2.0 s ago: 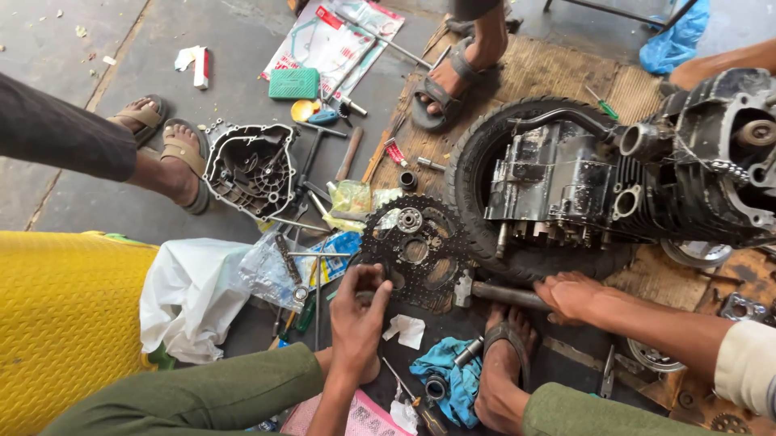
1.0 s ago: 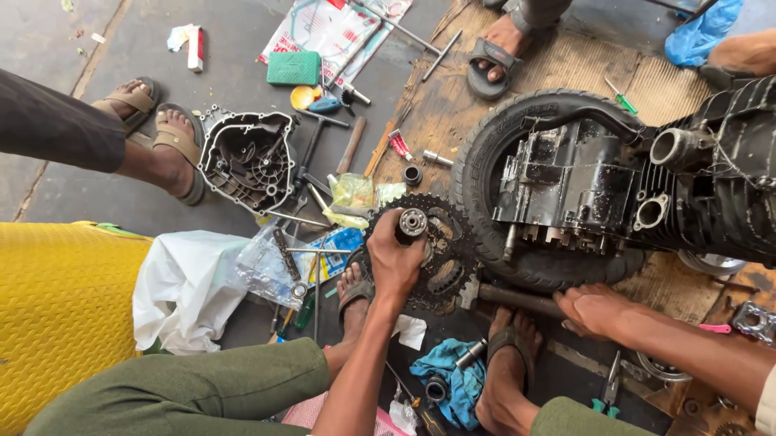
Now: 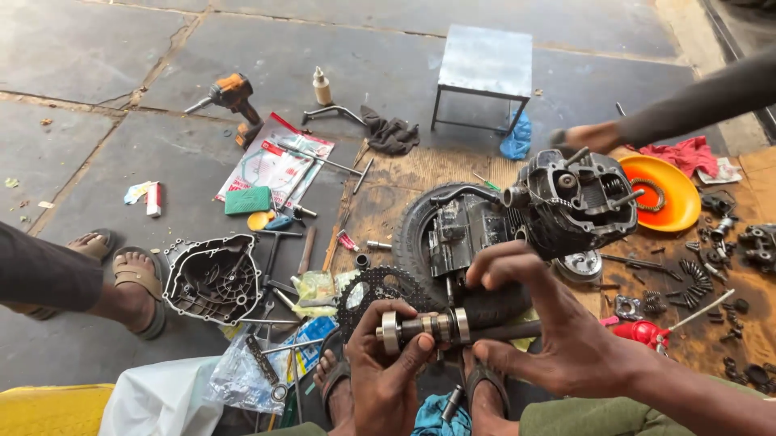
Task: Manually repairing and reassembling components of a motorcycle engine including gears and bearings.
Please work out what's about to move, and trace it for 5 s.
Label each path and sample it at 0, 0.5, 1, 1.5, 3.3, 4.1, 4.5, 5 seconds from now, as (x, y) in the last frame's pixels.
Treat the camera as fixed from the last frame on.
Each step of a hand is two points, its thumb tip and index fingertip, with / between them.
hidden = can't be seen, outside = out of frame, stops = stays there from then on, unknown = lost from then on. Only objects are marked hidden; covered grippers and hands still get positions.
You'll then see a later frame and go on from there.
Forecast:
steel camshaft with bearings: (423, 329) (397, 331) (426, 342) (431, 333) (423, 345) (430, 356) (430, 361) (427, 348)
left hand: (426, 335)/(410, 313) (398, 339)/(392, 317) (413, 352)/(430, 335) (417, 353)/(426, 337) (417, 361)/(410, 356) (428, 376)/(416, 368) (417, 380)/(427, 375) unknown
right hand: (482, 334)/(496, 289) (440, 379)/(442, 311) (442, 387)/(442, 330) (449, 383)/(452, 327) (485, 350)/(474, 339) (465, 352)/(445, 319) (485, 371)/(488, 349) (513, 403)/(512, 390)

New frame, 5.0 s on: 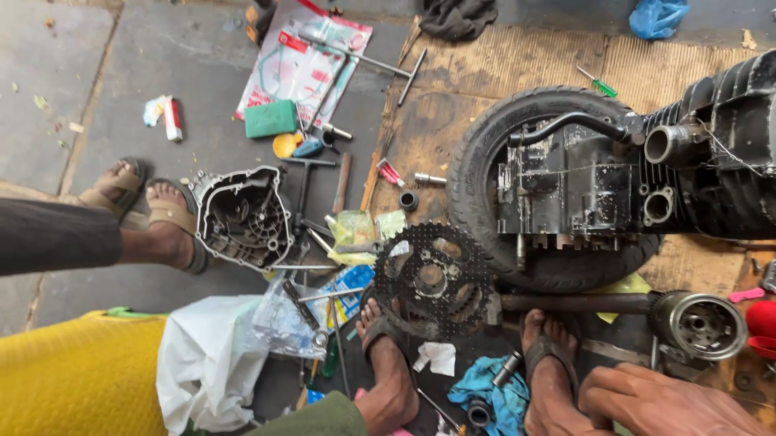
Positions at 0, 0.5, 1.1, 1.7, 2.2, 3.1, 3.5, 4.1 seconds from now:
steel camshaft with bearings: (508, 428) (504, 411) (516, 431) outside outside outside outside (537, 388)
right hand: (601, 425)/(597, 400) (576, 434)/(563, 385) outside/(551, 433) outside/(601, 435) (603, 435)/(571, 399) outside/(571, 426) outside/(543, 413) (559, 423)/(546, 397)

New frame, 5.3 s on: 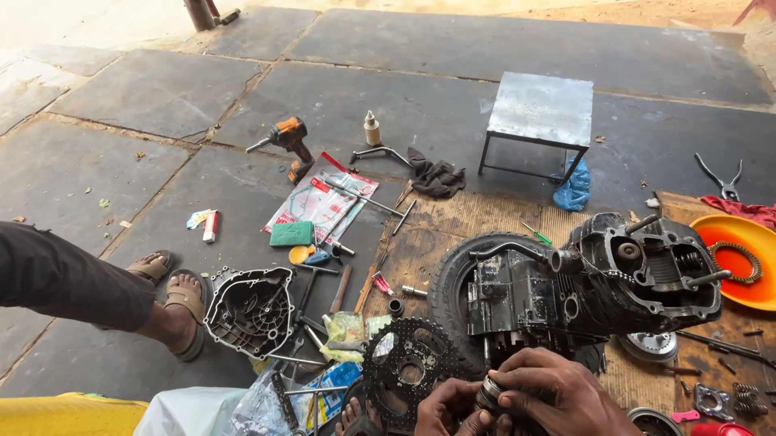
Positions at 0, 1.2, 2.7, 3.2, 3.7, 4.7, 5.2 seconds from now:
steel camshaft with bearings: (490, 395) (446, 369) (436, 361) (443, 371) (394, 349) (403, 325) (405, 326)
small steel socket: hidden hidden hidden hidden (425, 246) (404, 273) (406, 299)
left hand: (485, 407)/(483, 389) (454, 368)/(447, 365) (440, 363)/(434, 359) (444, 365)/(440, 365) (407, 347)/(395, 336) (406, 336)/(402, 308) (407, 334)/(401, 315)

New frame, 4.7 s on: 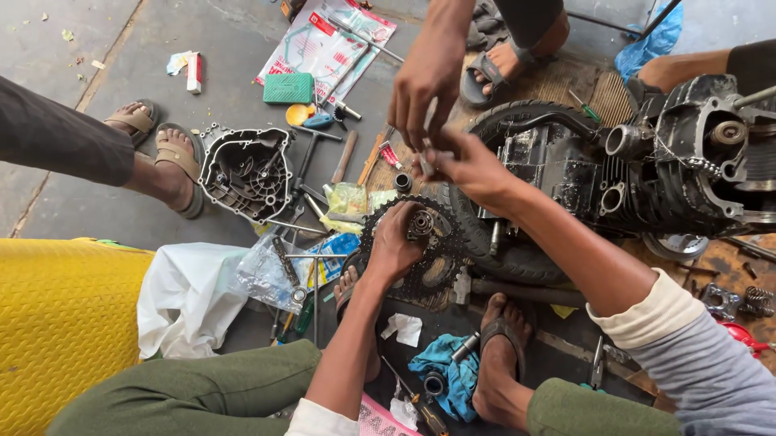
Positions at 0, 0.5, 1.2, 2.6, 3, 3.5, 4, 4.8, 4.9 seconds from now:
hammer with dark metal handle: (515, 291) (515, 291) (515, 291) (505, 290) (486, 292) (477, 236) (460, 245) (447, 248) (454, 246)
small steel socket: (426, 165) (427, 196) (422, 215) (409, 215) (416, 216) (423, 221) hidden hidden hidden
left hand: (423, 236)/(421, 206) (425, 233)/(420, 212) (431, 230)/(415, 200) (412, 222)/(415, 200) (413, 224)/(418, 205) (419, 228)/(420, 210) (428, 232)/(424, 206) (417, 232)/(416, 212) (417, 233)/(417, 211)
right hand: (424, 151)/(416, 148) (427, 202)/(418, 186) (429, 226)/(415, 198) (495, 296)/(486, 276) (500, 330)/(511, 318) (471, 251)/(484, 260) (453, 260)/(470, 266) (441, 260)/(461, 273) (444, 261)/(460, 270)

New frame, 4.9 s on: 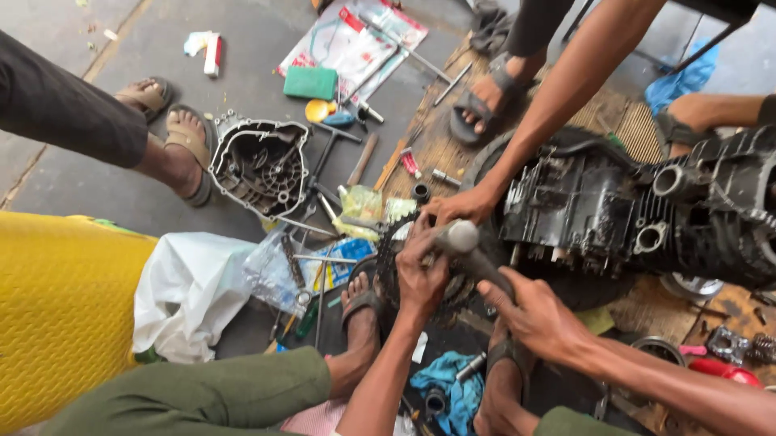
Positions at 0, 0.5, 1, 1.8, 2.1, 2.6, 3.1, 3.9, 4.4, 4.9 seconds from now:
steel camshaft with bearings: hidden (443, 250) hidden hidden hidden (442, 248) (442, 245) (440, 241) (479, 276) (518, 276)
hammer with dark metal handle: (489, 271) (548, 272) (488, 265) (500, 249) (487, 271) (517, 250) (512, 265) (483, 318) (515, 333) (515, 333)
small steel socket: hidden (450, 243) (449, 242) (447, 240) (447, 240) (446, 240) (438, 233) (436, 249) (435, 264) (443, 274)
left hand: (447, 250)/(449, 228) (450, 247)/(454, 232) (447, 248)/(451, 233) (443, 249)/(447, 231) (447, 251)/(448, 231) (441, 249)/(448, 228) (444, 244)/(441, 228) (453, 251)/(438, 222) (462, 298)/(467, 244) (477, 304)/(480, 251)
right hand: (477, 287)/(489, 296) (512, 295)/(509, 297) (486, 282)/(495, 291) (495, 286)/(496, 292) (479, 285)/(485, 287) (509, 283)/(509, 293) (506, 279)/(509, 296) (487, 325)/(472, 304) (523, 268)/(496, 254) (522, 301)/(512, 258)

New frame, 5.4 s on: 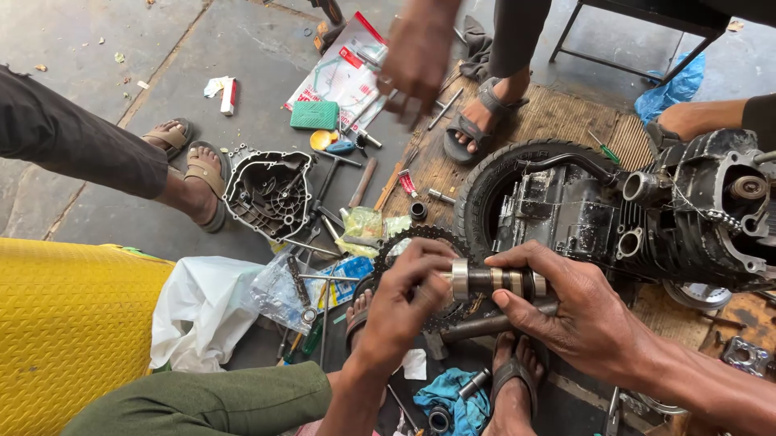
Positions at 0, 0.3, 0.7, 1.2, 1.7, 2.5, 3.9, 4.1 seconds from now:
steel camshaft with bearings: (492, 280) (488, 302) (495, 292) (493, 292) (499, 272) (463, 328) hidden hidden
small steel socket: (416, 282) (416, 286) (407, 294) (413, 291) hidden hidden (408, 339) (408, 339)
left hand: (447, 288)/(455, 262) (408, 327)/(447, 269) (450, 324)/(447, 279) (453, 310)/(460, 263) (440, 320)/(445, 294) (466, 337)/(469, 319) unknown
right hand: (498, 302)/(490, 263) (492, 323)/(485, 280) (498, 316)/(490, 272) (498, 314)/(488, 269) (504, 294)/(501, 258) (477, 353)/(472, 296) (522, 369)/(523, 364) (516, 350)/(524, 348)

